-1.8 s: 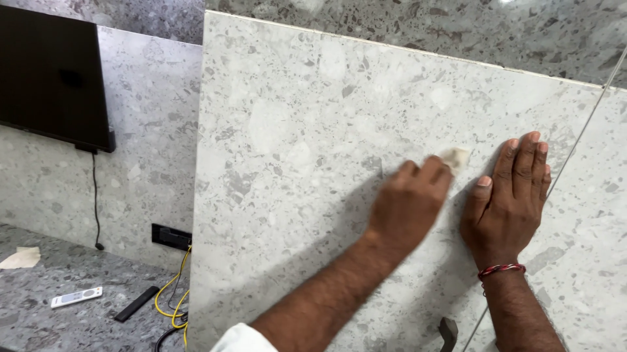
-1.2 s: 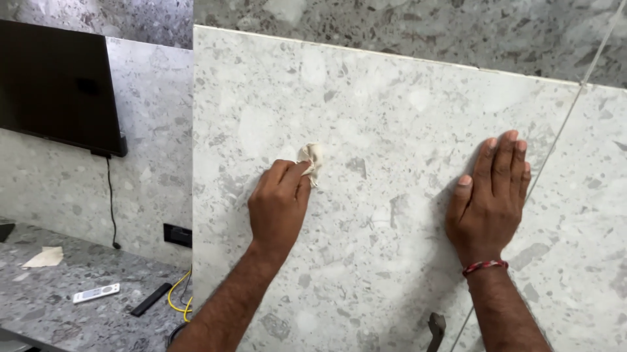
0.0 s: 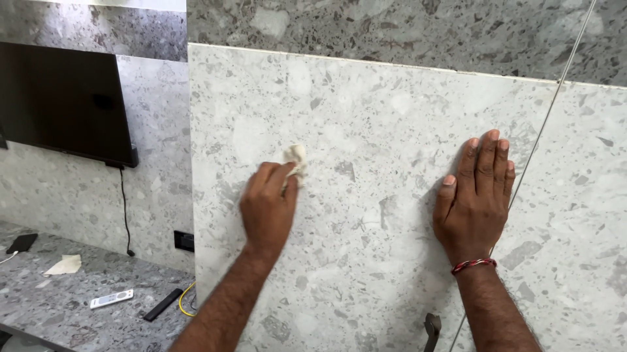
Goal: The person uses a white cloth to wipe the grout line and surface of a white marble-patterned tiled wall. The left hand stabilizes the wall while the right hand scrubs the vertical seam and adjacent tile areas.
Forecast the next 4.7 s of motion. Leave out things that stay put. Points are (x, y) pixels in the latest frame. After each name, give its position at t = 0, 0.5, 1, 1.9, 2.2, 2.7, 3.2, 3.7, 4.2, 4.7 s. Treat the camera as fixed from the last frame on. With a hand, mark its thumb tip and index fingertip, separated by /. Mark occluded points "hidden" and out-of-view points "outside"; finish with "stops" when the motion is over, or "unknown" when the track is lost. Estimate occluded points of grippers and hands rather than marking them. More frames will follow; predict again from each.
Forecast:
small crumpled white cloth: (296, 162) (424, 168) (307, 163) (331, 159) (327, 157) (420, 174) (308, 166) (423, 172) (312, 159) (423, 163)
left hand: (295, 177)/(292, 166) (404, 190)/(410, 178) (307, 178)/(304, 164) (325, 177)/(321, 165) (325, 174)/(321, 164) (396, 193)/(406, 181) (305, 182)/(303, 169) (401, 192)/(408, 181) (310, 175)/(308, 162) (405, 184)/(409, 172)

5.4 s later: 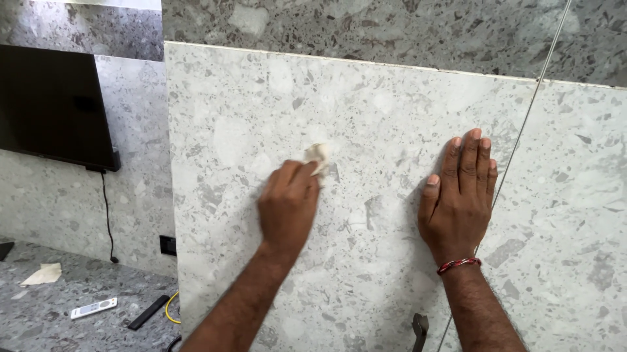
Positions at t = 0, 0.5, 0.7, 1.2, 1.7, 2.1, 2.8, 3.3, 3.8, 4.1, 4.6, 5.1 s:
small crumpled white cloth: (317, 158) (396, 176) (336, 169) (359, 159) (337, 177) (310, 158) (302, 171) (379, 160) (311, 178) (299, 164) (392, 182) (307, 170)
left hand: (316, 177)/(311, 165) (380, 194)/(385, 182) (328, 186)/(324, 177) (354, 176)/(349, 168) (328, 191)/(325, 184) (307, 174)/(304, 162) (297, 188)/(292, 178) (372, 177)/(369, 166) (307, 194)/(302, 184) (300, 178)/(294, 167) (379, 199)/(378, 190) (302, 186)/(297, 174)

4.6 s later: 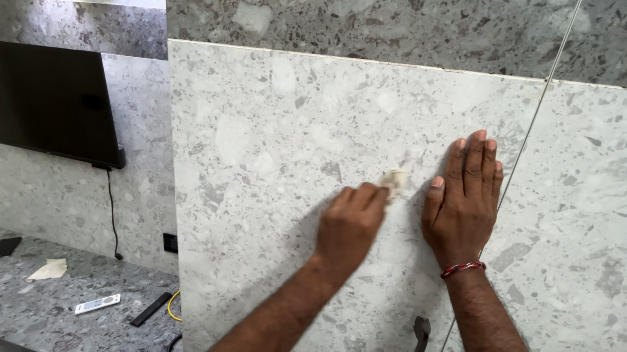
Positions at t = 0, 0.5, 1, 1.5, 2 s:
small crumpled white cloth: (395, 184) (309, 171) (384, 186) (303, 159) (370, 186)
left hand: (382, 201)/(380, 191) (304, 187)/(298, 175) (373, 199)/(369, 191) (302, 173)/(296, 162) (365, 202)/(362, 193)

